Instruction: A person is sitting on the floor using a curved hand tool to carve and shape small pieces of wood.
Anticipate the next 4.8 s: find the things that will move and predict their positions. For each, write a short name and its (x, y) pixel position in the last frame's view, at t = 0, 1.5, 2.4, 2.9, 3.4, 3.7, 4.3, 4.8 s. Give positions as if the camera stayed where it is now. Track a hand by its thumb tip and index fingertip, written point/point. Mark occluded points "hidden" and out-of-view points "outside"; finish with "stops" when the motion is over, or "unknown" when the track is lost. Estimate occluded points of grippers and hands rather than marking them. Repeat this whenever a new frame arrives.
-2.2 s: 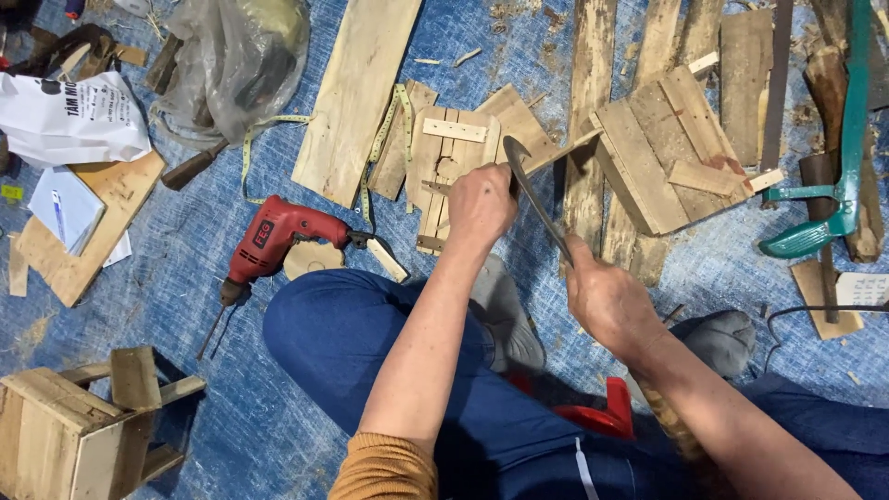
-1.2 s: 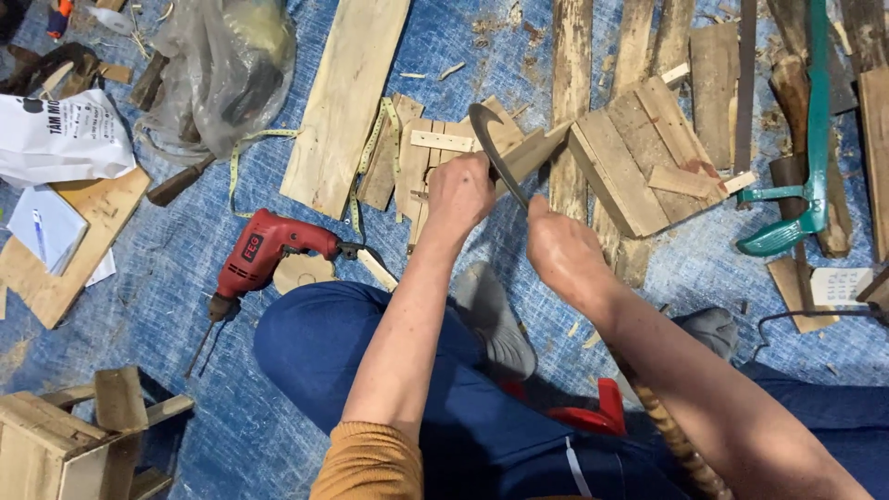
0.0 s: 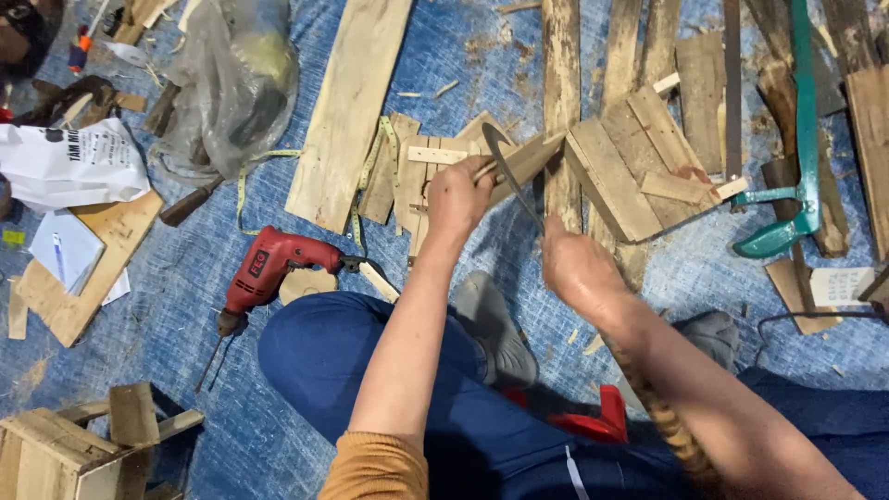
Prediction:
curved billhook with long wooden handle: (528, 206) (540, 207) (536, 197) (529, 186) (526, 188) (546, 199) (546, 201) (547, 194)
thin flat wooden board: (520, 164) (529, 154) (533, 150) (530, 153) (527, 156) (534, 161) (526, 155) (523, 162)
left hand: (490, 176)/(491, 161) (493, 182)/(502, 185) (493, 180)/(497, 185) (495, 181)/(496, 186) (497, 181)/(497, 187) (503, 183)/(506, 191) (490, 168)/(491, 175) (497, 166)/(500, 176)
right hand: (542, 250)/(547, 246) (562, 251)/(567, 233) (553, 235)/(562, 222) (557, 223)/(558, 220) (559, 222)/(555, 219) (546, 232)/(550, 230) stops

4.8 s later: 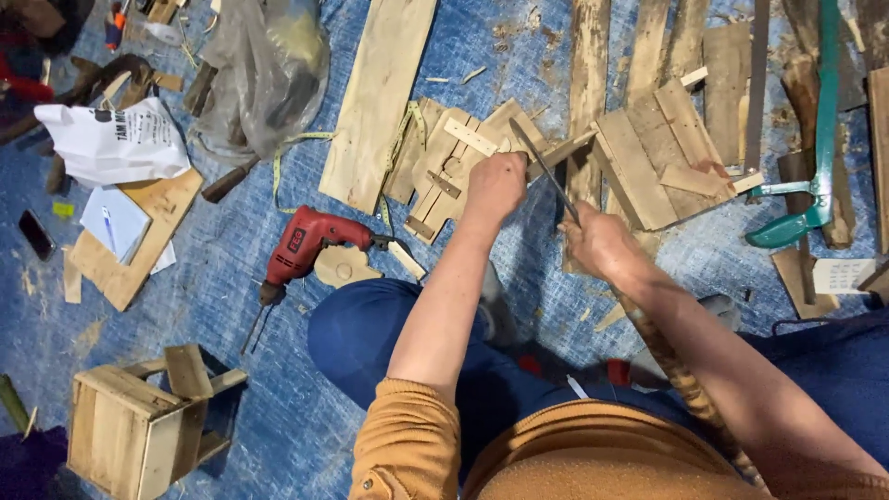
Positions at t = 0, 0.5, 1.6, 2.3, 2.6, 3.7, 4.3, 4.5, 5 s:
curved billhook with long wooden handle: (561, 194) (554, 199) (565, 172) (539, 179) (553, 188) (554, 188) (571, 190) stops
left hand: (514, 166)/(516, 175) (510, 169)/(510, 177) (510, 157)/(512, 165) (500, 152)/(502, 160) (518, 160)/(519, 169) (506, 151)/(508, 162) (507, 158)/(514, 167) (510, 159)/(517, 169) (514, 156)/(517, 167)
right hand: (560, 234)/(565, 228) (569, 236)/(572, 229) (553, 211)/(560, 203) (557, 215)/(564, 212) (560, 215)/(572, 213) (557, 216)/(564, 211) (568, 231)/(579, 232) stops

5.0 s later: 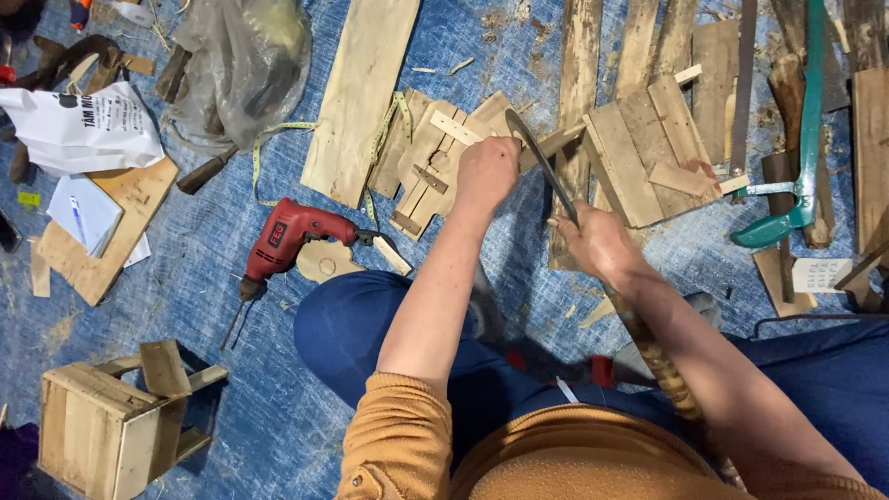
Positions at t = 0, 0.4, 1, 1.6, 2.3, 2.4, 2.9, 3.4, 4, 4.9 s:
curved billhook with long wooden handle: (558, 189) (555, 191) (550, 174) (540, 178) (545, 185) (540, 180) (532, 179) (549, 185) (530, 174) (601, 174)
thin flat wooden board: (531, 156) (529, 156) (531, 149) (529, 151) (525, 173) (526, 172) (534, 156) (535, 161) (534, 163) (542, 165)
left hand: (503, 153)/(505, 164) (502, 152)/(505, 164) (507, 149)/(507, 163) (503, 152)/(503, 161) (502, 159)/(504, 166) (504, 162)/(505, 169) (503, 164)/(506, 168) (508, 177)/(509, 174) (506, 172)/(505, 172) (522, 172)/(530, 159)
right hand: (557, 222)/(565, 231) (551, 224)/(565, 233) (542, 205)/(555, 207) (540, 216)/(550, 208) (539, 214)/(546, 224) (535, 215)/(542, 223) (546, 210)/(556, 210) (545, 222)/(555, 209) (556, 210)/(560, 205) (603, 203)/(606, 207)

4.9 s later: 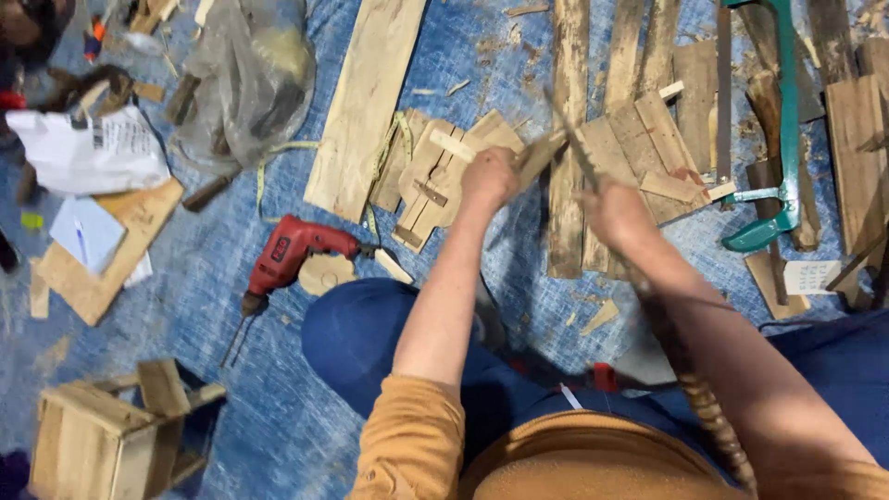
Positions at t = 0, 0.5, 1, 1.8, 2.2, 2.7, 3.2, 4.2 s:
curved billhook with long wooden handle: (585, 167) (575, 176) (550, 180) (530, 196) (529, 188) (531, 186) (530, 178) (534, 160)
thin flat wooden board: (529, 162) (509, 167) (522, 164) (527, 163) (529, 158) (531, 160) (533, 156) (538, 166)
left hand: (510, 170)/(518, 158) (491, 180)/(496, 164) (502, 181)/(504, 178) (501, 186)/(500, 192) (500, 181)/(501, 188) (503, 177)/(505, 181) (507, 172)/(507, 178) (524, 181)/(524, 180)
right hand: (589, 194)/(593, 199) (578, 191)/(572, 210) (550, 216)/(559, 217) (551, 226)/(556, 232) (547, 219)/(554, 225) (549, 217)/(556, 221) (555, 213)/(554, 215) (560, 202)/(560, 195)

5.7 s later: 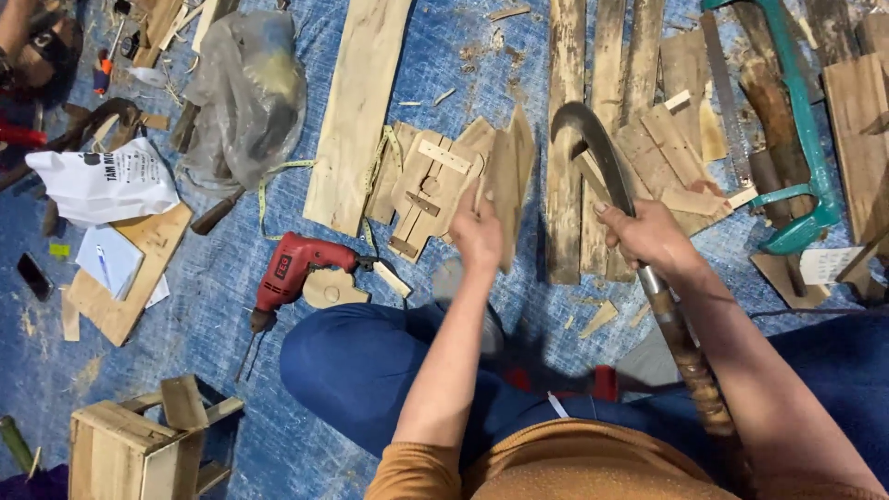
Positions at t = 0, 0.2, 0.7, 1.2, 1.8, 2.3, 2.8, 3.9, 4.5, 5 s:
curved billhook with long wooden handle: (615, 185) (597, 188) (588, 211) (642, 241) (583, 242) (566, 233) (527, 244) (522, 243) (519, 234) (523, 235)
thin flat wooden board: (506, 187) (554, 207) (570, 249) (579, 323) (514, 249) (518, 240) (512, 240) (509, 249) (508, 251) (514, 245)
left hand: (487, 202)/(481, 182) (528, 228)/(520, 198) (634, 316)/(598, 263) (565, 291)/(560, 233) (504, 229)/(500, 226) (503, 221)/(499, 214) (493, 229)/(487, 226) (493, 240)/(492, 230) stops
right hand: (603, 207)/(609, 231) (580, 206)/(589, 227) (587, 255)/(587, 245) (616, 296)/(613, 267) (581, 268)/(587, 261) (576, 267)/(580, 261) (554, 276)/(550, 271) (553, 273)/(550, 271) (549, 258)/(551, 254) (552, 262)/(548, 264)

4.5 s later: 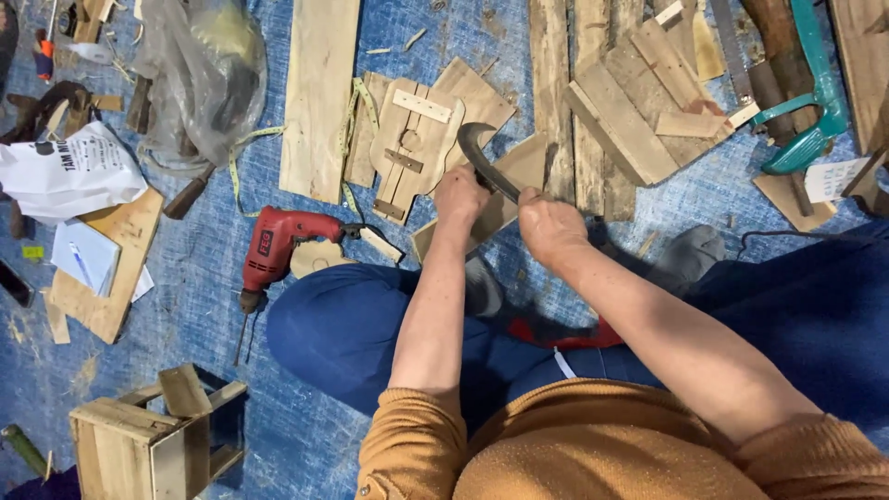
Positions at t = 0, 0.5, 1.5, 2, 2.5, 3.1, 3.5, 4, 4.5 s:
curved billhook with long wooden handle: (501, 183) (505, 184) (518, 189) (527, 189) (515, 164) (508, 163) (553, 158) (544, 180) (552, 172)
thin flat wooden board: (493, 203) (498, 196) (501, 196) (506, 195) (513, 196) (511, 197) (503, 196) stops
left hand: (476, 189)/(475, 179) (478, 188)/(480, 181) (485, 185)/(483, 179) (489, 188)/(490, 183) (501, 174)/(503, 181) (499, 180)/(502, 184) (488, 177)/(487, 182) (486, 185)/(485, 177) (487, 183)/(486, 172)
right hand: (535, 205)/(537, 201) (537, 209)/(534, 211) (542, 218)/(544, 210) (540, 223)/(549, 212) (543, 202)/(547, 183) (539, 199)/(537, 199) (558, 175)/(554, 198) (549, 190)/(551, 214) (557, 183)/(560, 207)

